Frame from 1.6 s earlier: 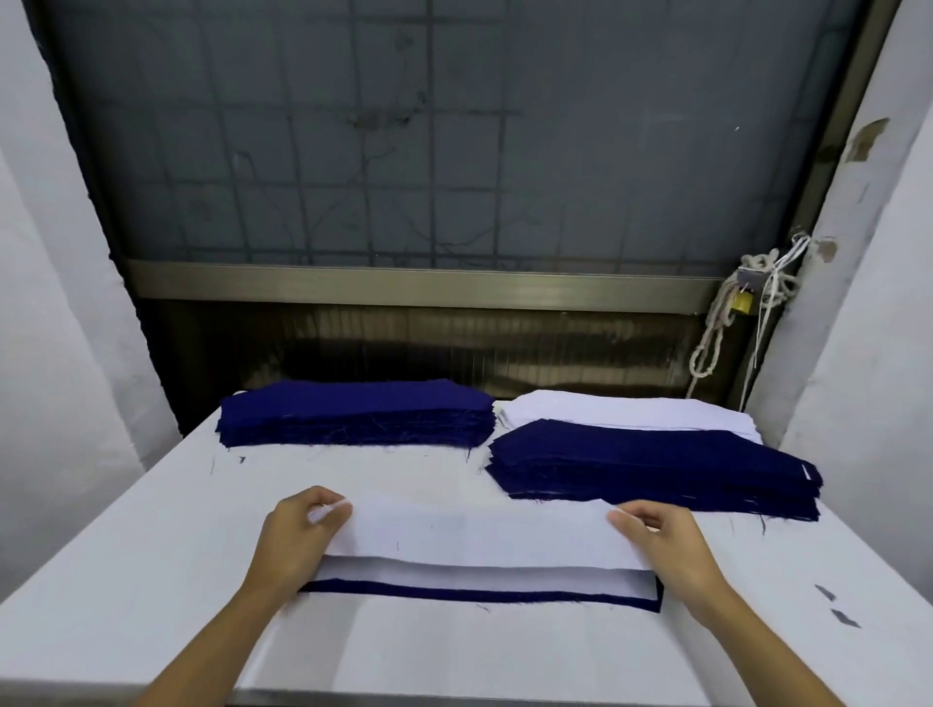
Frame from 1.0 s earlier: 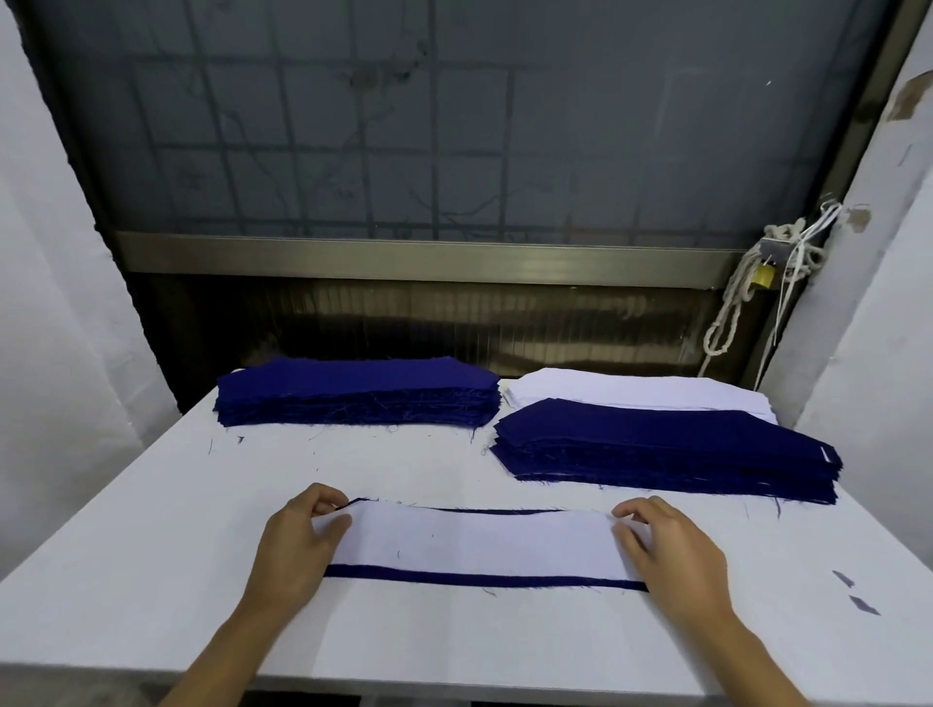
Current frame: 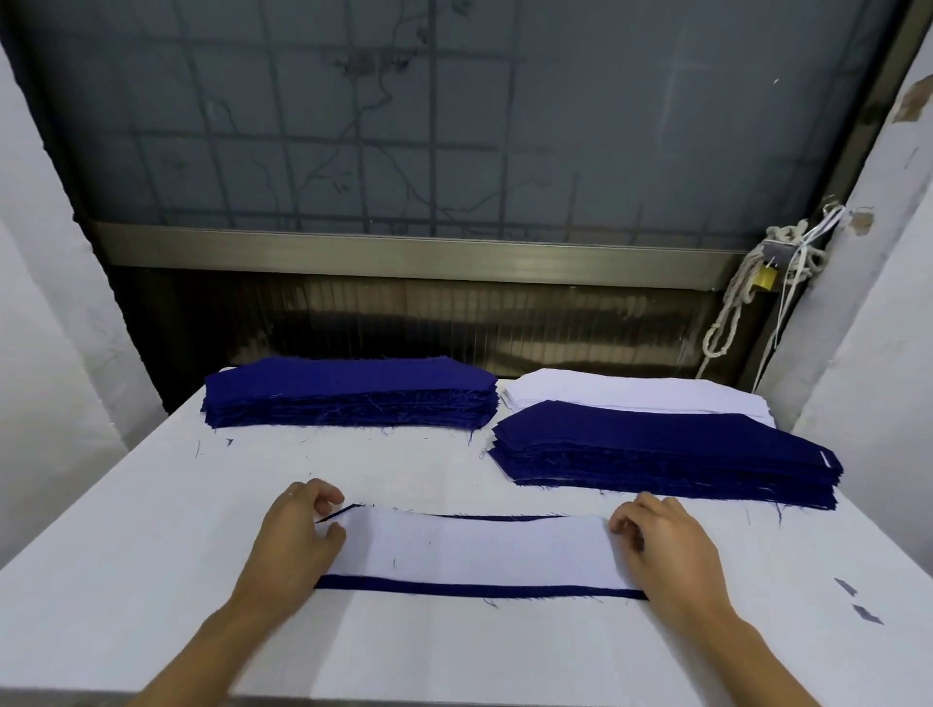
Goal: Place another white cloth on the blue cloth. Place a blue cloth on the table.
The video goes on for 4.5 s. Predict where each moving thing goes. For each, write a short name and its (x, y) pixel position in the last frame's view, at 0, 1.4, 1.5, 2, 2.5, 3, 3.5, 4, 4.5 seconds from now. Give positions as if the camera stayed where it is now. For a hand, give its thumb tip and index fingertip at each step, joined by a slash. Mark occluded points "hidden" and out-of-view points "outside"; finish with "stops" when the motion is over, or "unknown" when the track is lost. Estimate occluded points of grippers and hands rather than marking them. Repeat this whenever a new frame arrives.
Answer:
blue cloth piece: (351, 375) (351, 375) (351, 375) (383, 361) (385, 353) (406, 335) (471, 358) (480, 425) (491, 513)
left hand: (334, 521)/(342, 498) (370, 372)/(368, 372) (370, 374)/(367, 376) (375, 375)/(378, 380) (393, 357)/(405, 332) (360, 334)/(350, 333) (333, 342)/(334, 340) (317, 400)/(317, 415) (316, 465)/(282, 499)
right hand: (630, 526)/(616, 530) (435, 366)/(438, 349) (434, 366)/(438, 349) (429, 367)/(424, 347) (410, 352)/(410, 336) (487, 330)/(486, 329) (593, 345)/(591, 343) (598, 394)/(606, 415) (605, 482)/(606, 496)

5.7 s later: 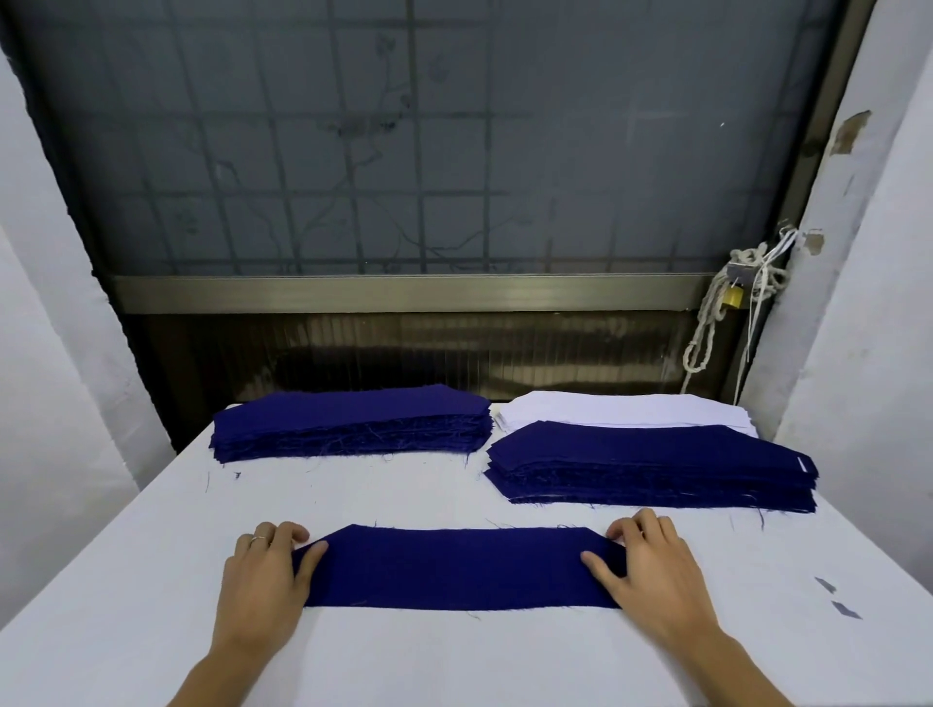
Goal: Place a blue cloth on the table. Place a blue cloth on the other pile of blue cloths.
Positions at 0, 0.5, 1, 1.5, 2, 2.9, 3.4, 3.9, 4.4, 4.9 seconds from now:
blue cloth piece: (466, 568) (466, 571) (512, 484) (635, 442) (634, 457) (661, 466) stops
blue cloth piece: (351, 410) (351, 410) (351, 410) (351, 410) (351, 410) (351, 410) (351, 410) (351, 410) (386, 397) (369, 393)
left hand: (314, 548)/(303, 552) (320, 548)/(317, 554) (359, 461)/(388, 464) (516, 400)/(531, 397) (512, 447)/(522, 432) (481, 385)/(487, 378) (394, 387)/(392, 390) (378, 398)/(375, 399) (380, 405)/(379, 389) (293, 392)/(295, 383)
right hand: (585, 551)/(607, 541) (601, 560)/(599, 534) (667, 489)/(646, 485) (797, 425)/(763, 424) (772, 455)/(755, 448) (682, 410)/(675, 403) (480, 384)/(490, 391) (422, 393)/(425, 377) (408, 396)/(403, 387) (445, 365)/(441, 364)

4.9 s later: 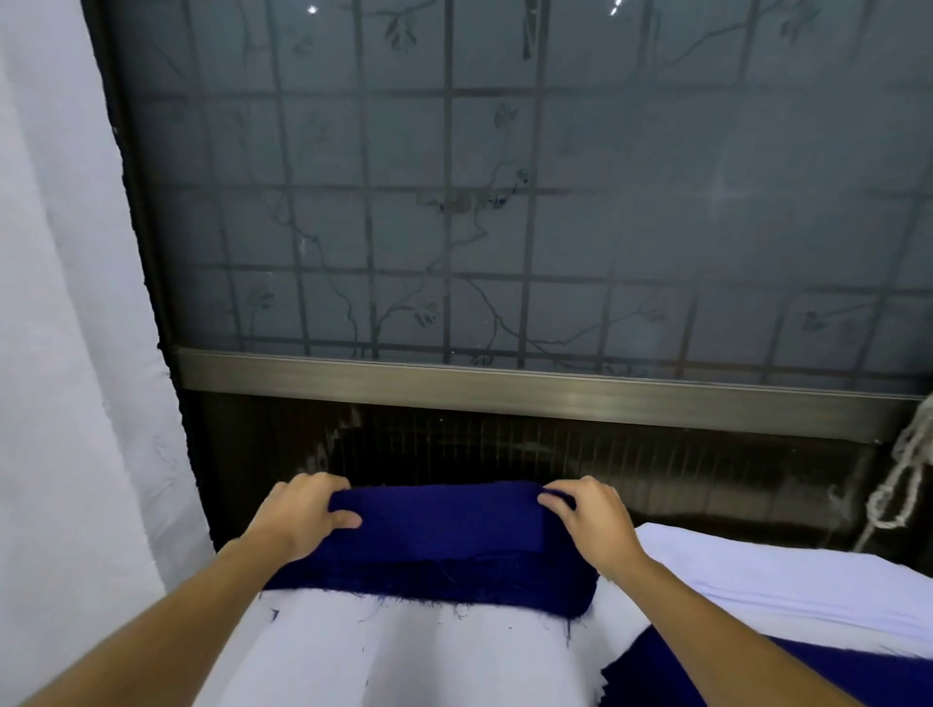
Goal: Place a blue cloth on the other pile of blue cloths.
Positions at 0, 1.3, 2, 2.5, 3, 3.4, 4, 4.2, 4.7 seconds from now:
blue cloth piece: (445, 522) (501, 489) (505, 480) (546, 575) (591, 675) outside outside outside outside
left hand: (353, 510)/(356, 495) (348, 440)/(355, 440) (332, 414)/(351, 433) (372, 563)/(372, 583) (380, 657)/(383, 704) outside outside (477, 680)/(467, 660) (667, 549)/(647, 534)
right hand: (544, 493)/(537, 488) (702, 507)/(690, 503) (721, 522)/(704, 513) (792, 604)/(771, 583) outside outside outside outside (792, 579)/(799, 593)

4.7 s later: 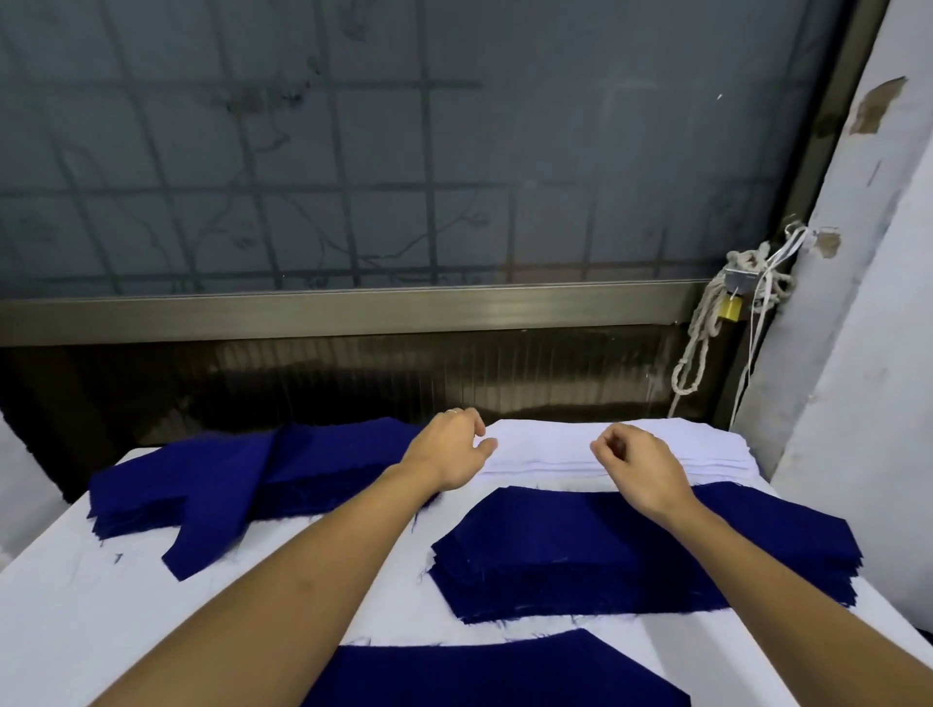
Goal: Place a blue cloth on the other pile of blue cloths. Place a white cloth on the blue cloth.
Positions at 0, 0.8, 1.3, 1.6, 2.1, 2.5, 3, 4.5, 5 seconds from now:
white cloth piece: (583, 445) (583, 445) (567, 435) (542, 413) (434, 442) (411, 432) (417, 552) outside (433, 704)
left hand: (492, 435)/(481, 426) (508, 440)/(497, 433) (534, 433)/(533, 421) (529, 392)/(537, 365) (352, 363)/(368, 359) (266, 303)/(285, 288) (238, 495)/(241, 486) (225, 670)/(219, 652) (250, 668)/(245, 663)
right hand: (593, 443)/(596, 454) (565, 440)/(569, 439) (546, 428)/(542, 404) (540, 415)/(536, 383) (513, 462)/(511, 437) (440, 448)/(441, 468) (568, 548)/(580, 593) (620, 672)/(611, 671) (612, 665)/(597, 649)

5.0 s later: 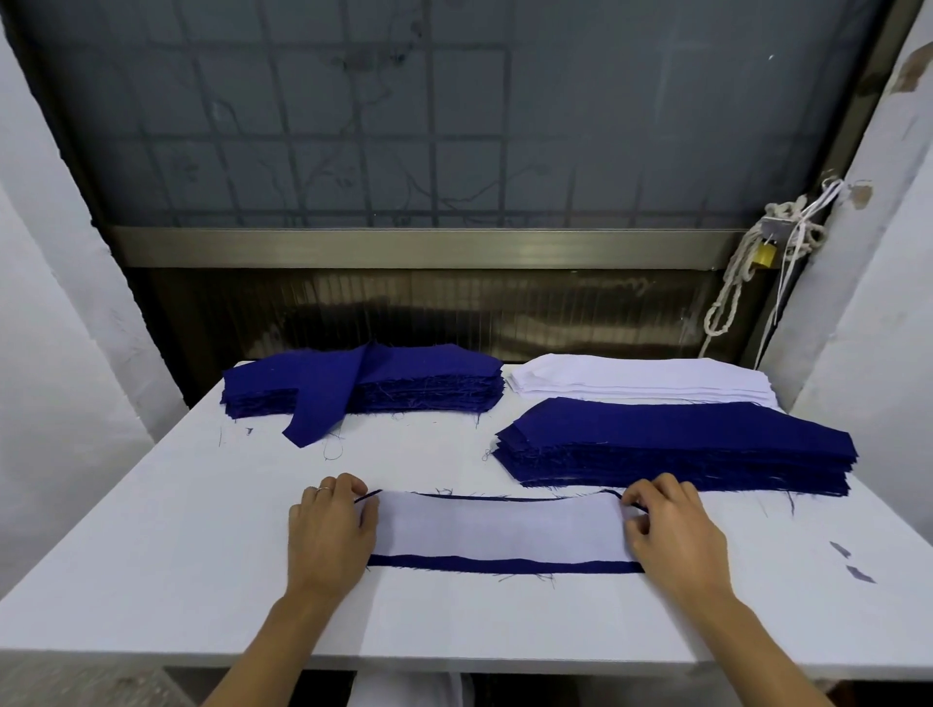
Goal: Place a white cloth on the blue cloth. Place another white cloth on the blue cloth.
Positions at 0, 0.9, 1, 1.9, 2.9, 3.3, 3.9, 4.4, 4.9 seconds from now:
white cloth piece: (641, 375) (641, 375) (641, 375) (598, 356) (574, 348) (567, 300) (514, 297) (501, 350) (498, 482)
left hand: (365, 500)/(361, 498) (450, 388)/(438, 387) (487, 361)/(477, 364) (575, 331)/(582, 310) (544, 300)/(542, 310) (513, 254)/(519, 262) (376, 266)/(371, 265) (333, 329)/(324, 323) (328, 469)/(333, 457)
right hand: (641, 517)/(629, 507) (651, 401)/(635, 402) (642, 379)/(630, 381) (589, 331)/(592, 310) (568, 319)/(562, 312) (586, 314)/(586, 321) (634, 310)/(635, 340) (656, 337)/(650, 361) (652, 480)/(674, 505)

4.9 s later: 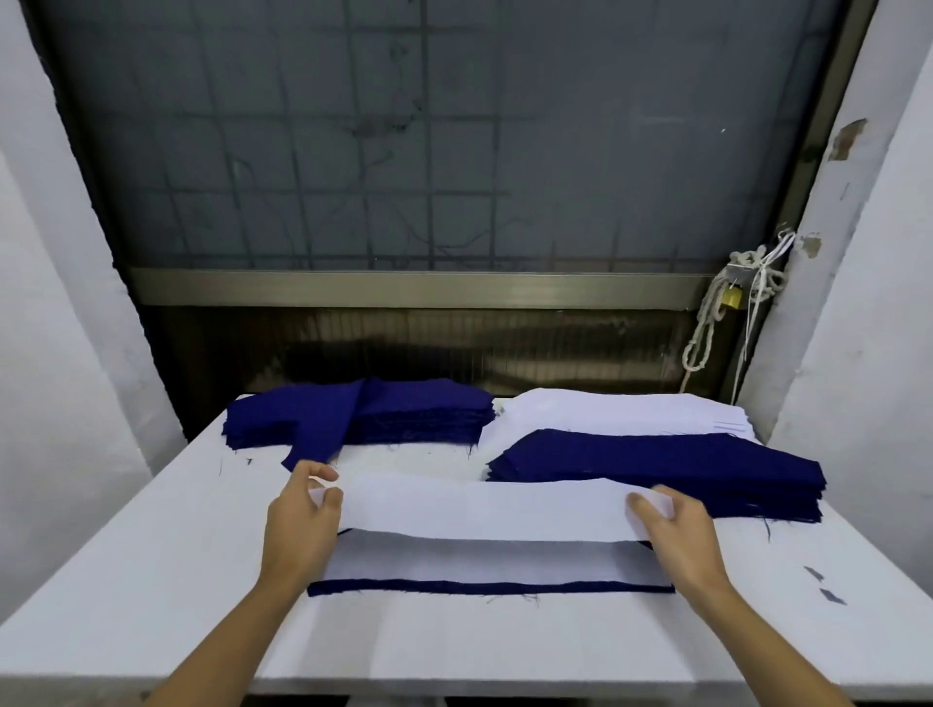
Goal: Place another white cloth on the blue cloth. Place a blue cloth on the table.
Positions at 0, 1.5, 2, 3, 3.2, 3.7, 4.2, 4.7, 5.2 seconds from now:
white cloth piece: (488, 510) (483, 563) (483, 563) (483, 563) (483, 563) (483, 563) (483, 563) (483, 563) hidden
blue cloth piece: (354, 401) (354, 401) (353, 399) (400, 368) (407, 365) (472, 349) (490, 388) (493, 513) (490, 560)
left hand: (326, 496)/(332, 485) (345, 515)/(349, 526) (347, 403)/(319, 382) (405, 346)/(399, 341) (430, 327)/(421, 322) (388, 325)/(371, 310) (355, 362)/(358, 375) (344, 477)/(333, 498) (338, 527)/(326, 547)
right hand: (633, 507)/(654, 530) (637, 522)/(631, 535) (552, 467)/(548, 474) (428, 375)/(433, 337) (443, 348)/(439, 334) (558, 349)/(548, 365) (631, 376)/(613, 389) (631, 487)/(640, 526) (627, 535)/(641, 556)

